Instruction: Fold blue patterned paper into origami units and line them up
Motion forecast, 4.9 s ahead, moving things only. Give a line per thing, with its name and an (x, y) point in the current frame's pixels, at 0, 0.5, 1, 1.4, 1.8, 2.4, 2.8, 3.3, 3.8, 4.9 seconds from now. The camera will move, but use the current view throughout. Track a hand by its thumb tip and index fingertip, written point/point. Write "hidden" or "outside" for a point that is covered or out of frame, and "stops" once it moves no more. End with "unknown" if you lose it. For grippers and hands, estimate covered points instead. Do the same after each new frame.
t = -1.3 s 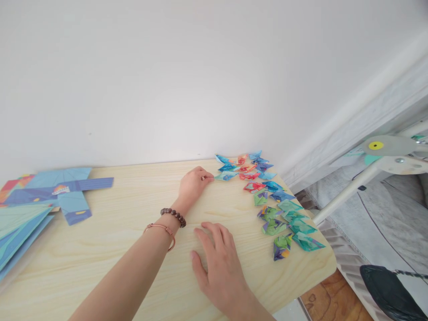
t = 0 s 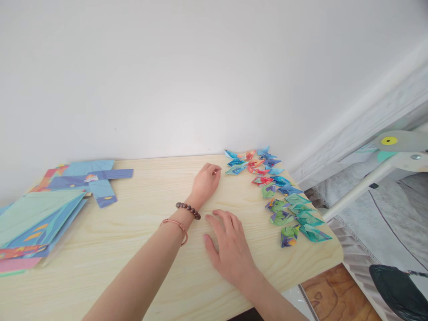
blue patterned paper sheet: (39, 218) (39, 218) (62, 209) (66, 210) (76, 206) (97, 200) (117, 206) (143, 216) (174, 201) (177, 208)
left hand: (218, 172)/(222, 171) (158, 236)/(165, 214) (66, 237)/(50, 220) (79, 237)/(54, 222) (81, 239)/(74, 220) (83, 235)/(81, 219) (99, 243)/(100, 224) (114, 240)/(125, 226) (157, 221)/(161, 210) (157, 217)/(162, 209)
right hand: (210, 235)/(206, 217) (182, 226)/(181, 210) (165, 218)/(166, 204) (165, 218)/(167, 204) (164, 220)/(163, 206) (144, 228)/(141, 214) (141, 229)/(128, 205) (148, 228)/(138, 226) (182, 216)/(174, 212) (180, 213)/(180, 203)

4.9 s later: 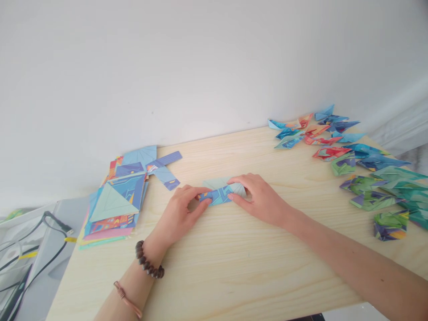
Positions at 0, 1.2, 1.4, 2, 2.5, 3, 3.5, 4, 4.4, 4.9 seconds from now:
left hand: (208, 202)/(211, 193) (201, 197)/(199, 188) (204, 201)/(205, 192) (205, 205)/(208, 202) (206, 203)/(207, 200) (205, 203)/(207, 200) (205, 203)/(206, 203) (208, 205)/(208, 203) (209, 207)/(208, 203) (209, 209)/(207, 203)
right hand: (232, 196)/(228, 187) (239, 193)/(235, 186) (239, 195)/(234, 189) (239, 193)/(230, 185) (239, 192)/(230, 183) (239, 192)/(229, 182) (238, 192)/(229, 182) (238, 192)/(229, 182) (239, 191)/(230, 182) (229, 197)/(227, 178)

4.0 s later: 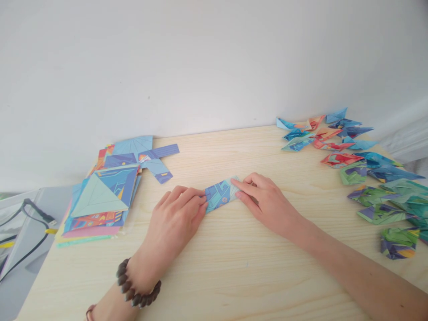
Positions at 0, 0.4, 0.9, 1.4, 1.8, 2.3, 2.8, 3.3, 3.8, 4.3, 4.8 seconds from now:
blue patterned paper sheet: (219, 194) (220, 194) (220, 193) (218, 194) (218, 194) (223, 191) (223, 192) (222, 190) (229, 196) (221, 189) (221, 185)
left hand: (205, 206)/(206, 204) (207, 208)/(206, 203) (206, 211)/(205, 203) (207, 211)/(206, 203) (207, 210)/(205, 204) (207, 211)/(205, 204) (207, 211)/(205, 204) (212, 209)/(210, 184) (228, 197)/(227, 195) (215, 193)/(212, 185) (209, 183)/(213, 178)
right hand: (240, 194)/(230, 182) (241, 193)/(231, 182) (230, 200)/(229, 178) (219, 204)/(217, 177) (228, 202)/(229, 173) (240, 196)/(242, 166) (251, 191)/(253, 161) (234, 191)/(236, 173) (243, 187)/(239, 171) (238, 191)/(238, 183) (238, 188)/(242, 191)

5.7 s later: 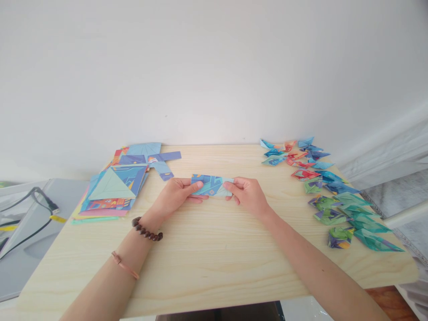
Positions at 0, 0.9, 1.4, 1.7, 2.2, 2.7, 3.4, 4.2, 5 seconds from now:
blue patterned paper sheet: (212, 186) (213, 185) (216, 185) (215, 185) (217, 185) (214, 185) (213, 187) (213, 194) (214, 199)
left hand: (205, 186)/(208, 189) (211, 195)/(210, 202) (213, 195)/(213, 202) (212, 195)/(213, 201) (213, 195)/(214, 198) (210, 195)/(210, 198) (208, 197)/(208, 200) (206, 192)/(205, 201) (207, 192)/(206, 194)
right hand: (226, 183)/(228, 193) (225, 186)/(226, 189) (218, 198)/(222, 200) (218, 197)/(218, 195) (219, 194)/(220, 196) (224, 195)/(222, 195) (229, 197)/(224, 198) (225, 197)/(225, 205) (223, 194)/(225, 185)

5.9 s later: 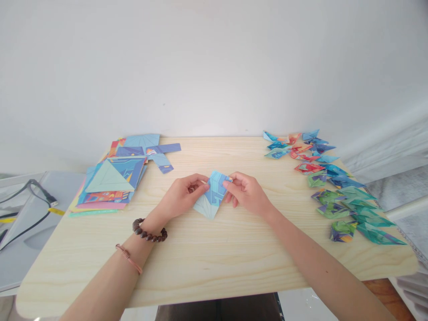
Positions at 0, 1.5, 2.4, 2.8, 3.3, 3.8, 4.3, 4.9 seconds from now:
blue patterned paper sheet: (213, 194) (211, 185) (207, 195) (207, 196) (210, 200) (210, 201) (211, 198) (219, 194)
left hand: (209, 187)/(212, 183) (205, 179)/(201, 179) (210, 185)/(211, 186) (210, 185)/(210, 187) (214, 189)/(215, 191) (213, 189)/(213, 191) (210, 188)/(210, 190) (197, 185)/(198, 185)
right hand: (224, 184)/(225, 185) (228, 180)/(227, 184) (222, 188)/(220, 191) (221, 189)/(220, 192) (219, 186)/(218, 191) (221, 187)/(219, 191) (225, 185)/(222, 188) (234, 182)/(232, 185)

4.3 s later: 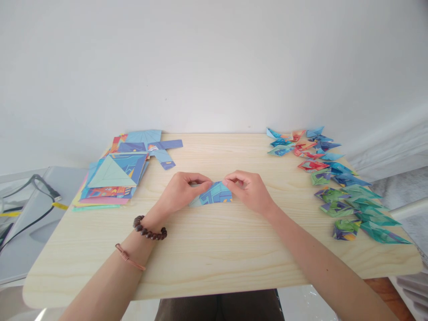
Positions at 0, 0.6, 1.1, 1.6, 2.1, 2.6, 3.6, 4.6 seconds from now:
blue patterned paper sheet: (213, 194) (221, 191) (218, 196) (217, 187) (216, 193) (216, 193) (214, 189) (217, 185)
left hand: (212, 184)/(212, 187) (199, 181)/(200, 182) (214, 188)/(214, 187) (212, 187)/(215, 180) (211, 186)/(217, 185) (207, 187)/(217, 186) (209, 189)/(219, 179) (213, 186)/(219, 174)
right hand: (227, 182)/(224, 185) (236, 179)/(234, 182) (229, 188)/(229, 183) (229, 184)/(230, 177) (228, 187)/(228, 178) (228, 189)/(223, 184) (228, 181)/(225, 171) (228, 182)/(226, 170)

